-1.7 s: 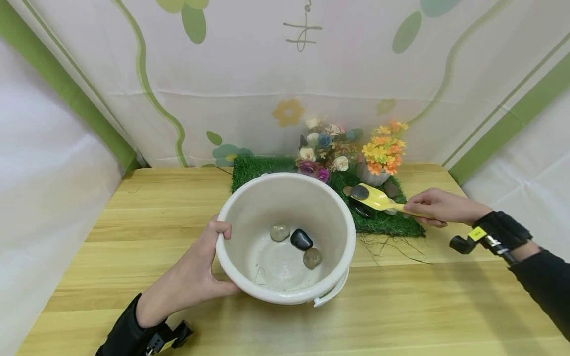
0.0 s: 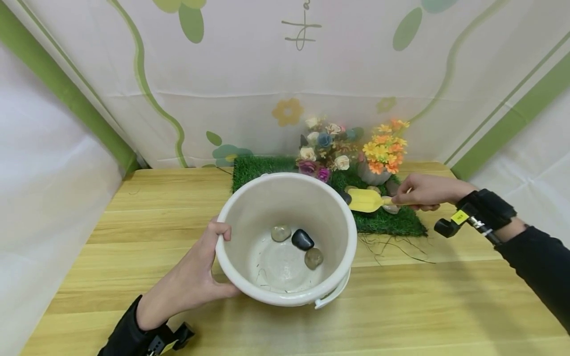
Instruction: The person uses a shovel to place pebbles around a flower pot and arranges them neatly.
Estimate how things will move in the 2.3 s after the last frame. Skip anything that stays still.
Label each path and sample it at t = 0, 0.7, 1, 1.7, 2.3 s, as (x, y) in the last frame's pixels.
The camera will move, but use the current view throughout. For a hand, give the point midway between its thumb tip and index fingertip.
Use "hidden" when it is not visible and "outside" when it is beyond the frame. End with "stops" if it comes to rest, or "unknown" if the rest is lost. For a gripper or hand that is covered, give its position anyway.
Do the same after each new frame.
yellow toy shovel: (375, 202) (389, 202) (389, 203) (382, 212) (376, 218)
right hand: (402, 206) (418, 211) (416, 219) (396, 234) (385, 240)

